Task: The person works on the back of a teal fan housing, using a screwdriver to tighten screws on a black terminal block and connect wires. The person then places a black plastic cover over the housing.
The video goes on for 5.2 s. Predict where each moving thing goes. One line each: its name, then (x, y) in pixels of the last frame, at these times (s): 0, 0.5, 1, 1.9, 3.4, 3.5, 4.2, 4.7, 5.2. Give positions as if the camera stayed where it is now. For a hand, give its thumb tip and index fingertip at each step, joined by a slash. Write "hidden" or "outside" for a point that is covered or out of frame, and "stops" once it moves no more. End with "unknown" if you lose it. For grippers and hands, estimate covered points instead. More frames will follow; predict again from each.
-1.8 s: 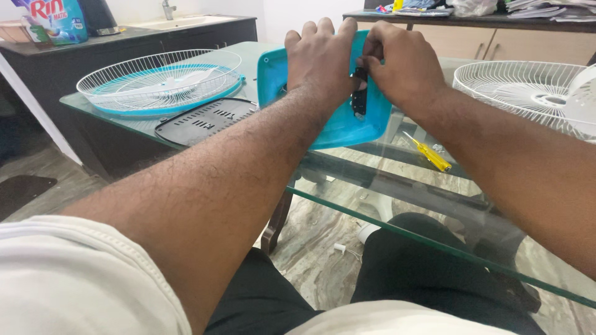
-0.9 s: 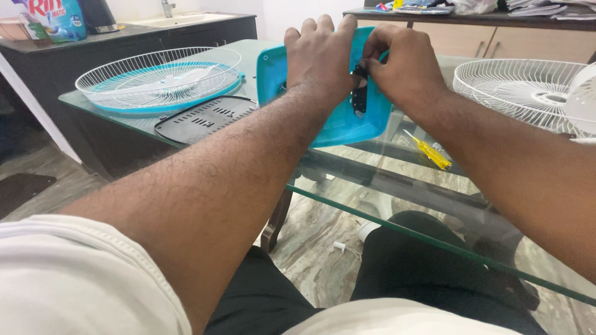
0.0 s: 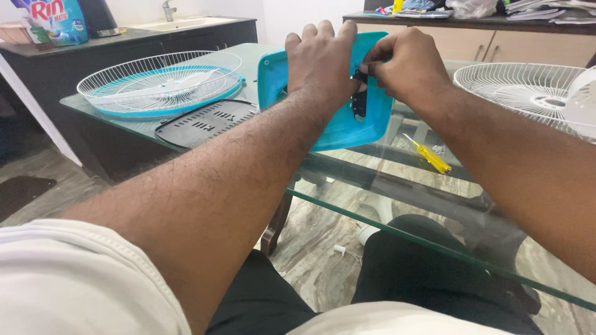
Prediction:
yellow screwdriver: (429, 155) (429, 155) (429, 155) (429, 155) (429, 155) (429, 155) (437, 146) (405, 54) (403, 56)
left hand: (358, 89)/(348, 24) (356, 78)/(348, 27) (360, 59)/(347, 24) (356, 57)/(375, 33) (363, 75)/(364, 63) (364, 76)/(364, 62) (361, 69)/(363, 57) stops
right hand: (367, 68)/(368, 63) (362, 67)/(367, 70) (362, 66)/(363, 72) (365, 69)/(371, 68) (376, 73)/(388, 32) (394, 76)/(399, 53) (417, 138)/(425, 142) (396, 55)/(415, 43) (397, 59)/(409, 44)

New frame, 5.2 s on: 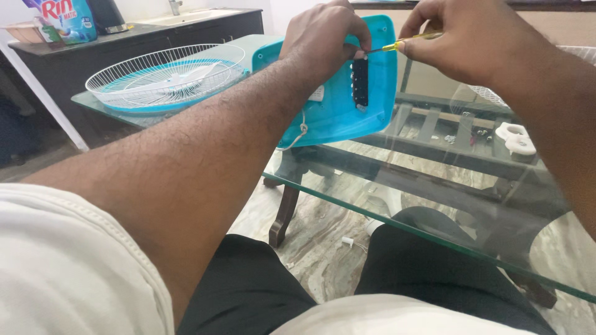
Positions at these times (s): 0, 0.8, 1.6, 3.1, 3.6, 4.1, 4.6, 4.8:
yellow screwdriver: (406, 43) (405, 45) (402, 50) (404, 49) (404, 53) stops
right hand: (402, 46)/(414, 30) (398, 47)/(412, 35) (394, 58)/(405, 38) (386, 54)/(402, 37) (390, 56)/(405, 44) (388, 46)/(408, 45) (392, 47)/(407, 54) (388, 59)/(404, 44)

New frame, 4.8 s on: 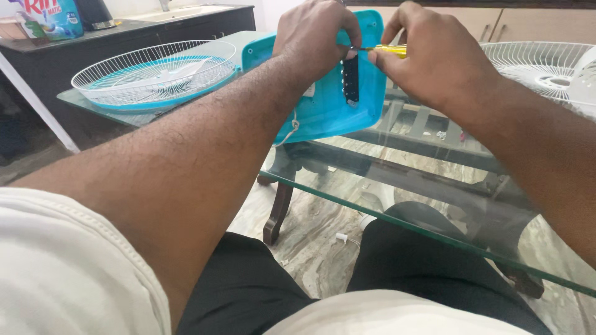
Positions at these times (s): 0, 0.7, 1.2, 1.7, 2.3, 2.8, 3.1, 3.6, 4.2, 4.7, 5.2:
right hand: (378, 54)/(394, 38) (380, 59)/(393, 36) (383, 49)/(395, 51) (381, 50)/(391, 43) (379, 50)/(391, 40) (378, 55)/(390, 37) (382, 45)/(394, 53) (384, 55)/(392, 36) (377, 60)/(393, 36) (383, 47)/(396, 52) (380, 54)/(391, 44)

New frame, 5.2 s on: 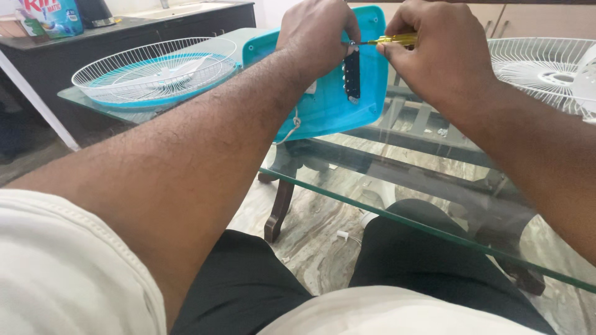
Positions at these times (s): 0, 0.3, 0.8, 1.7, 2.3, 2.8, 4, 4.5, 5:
yellow screwdriver: (391, 40) (388, 49) (394, 36) (392, 37) (391, 47) (391, 49) (395, 45) (391, 47) (415, 25)
left hand: (352, 52)/(354, 38) (352, 51)/(354, 37) (352, 56)/(355, 39) (350, 56)/(355, 39) (350, 57)/(356, 42) (351, 58)/(357, 43) (352, 57)/(357, 42) (351, 58)/(355, 41) (357, 38)/(371, 7)
right hand: (381, 49)/(392, 38) (387, 39)/(396, 51) (384, 44)/(398, 33) (388, 31)/(397, 40) (377, 54)/(393, 34) (376, 54)/(391, 44) (377, 48)/(384, 40) (380, 45)/(386, 50) (404, 26)/(409, 24)

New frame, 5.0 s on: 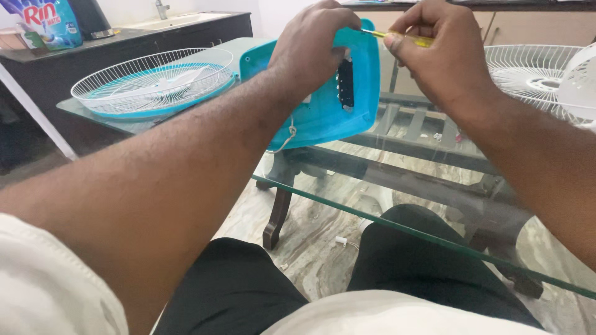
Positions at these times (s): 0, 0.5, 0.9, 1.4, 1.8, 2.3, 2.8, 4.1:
yellow screwdriver: (400, 38) (421, 84) (395, 130) (406, 138) (406, 138) (406, 138) (406, 138) hidden
left hand: (346, 51)/(359, 22) (342, 124)/(341, 109) (339, 129)/(328, 115) (348, 134)/(340, 118) (347, 134)/(341, 121) (347, 135)/(341, 122) (346, 134)/(340, 120) (354, 133)/(341, 115)
right hand: (390, 39)/(395, 37) (421, 92)/(416, 81) (395, 135)/(400, 127) (443, 99)/(450, 94) (469, 106)/(477, 101) (459, 130)/(458, 126) (458, 129)/(452, 123) (357, 111)/(359, 105)

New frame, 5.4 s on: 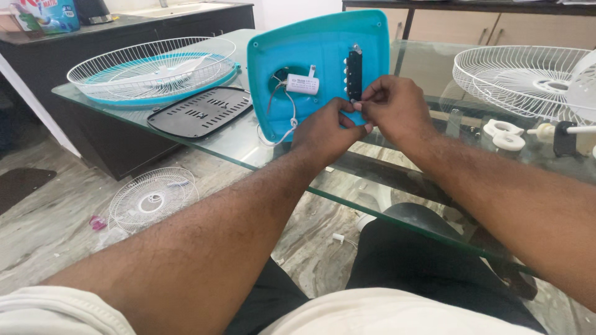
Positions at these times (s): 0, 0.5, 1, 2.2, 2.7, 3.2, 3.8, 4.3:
left hand: (372, 131)/(350, 111) (368, 126)/(350, 110) (355, 117)/(347, 111) (355, 106)/(360, 113) (365, 99)/(362, 115) (361, 106)/(363, 110) stops
right hand: (359, 103)/(366, 101) (357, 103)/(360, 115) (357, 103)/(360, 110) (366, 103)/(369, 100) (367, 106)/(366, 104) stops

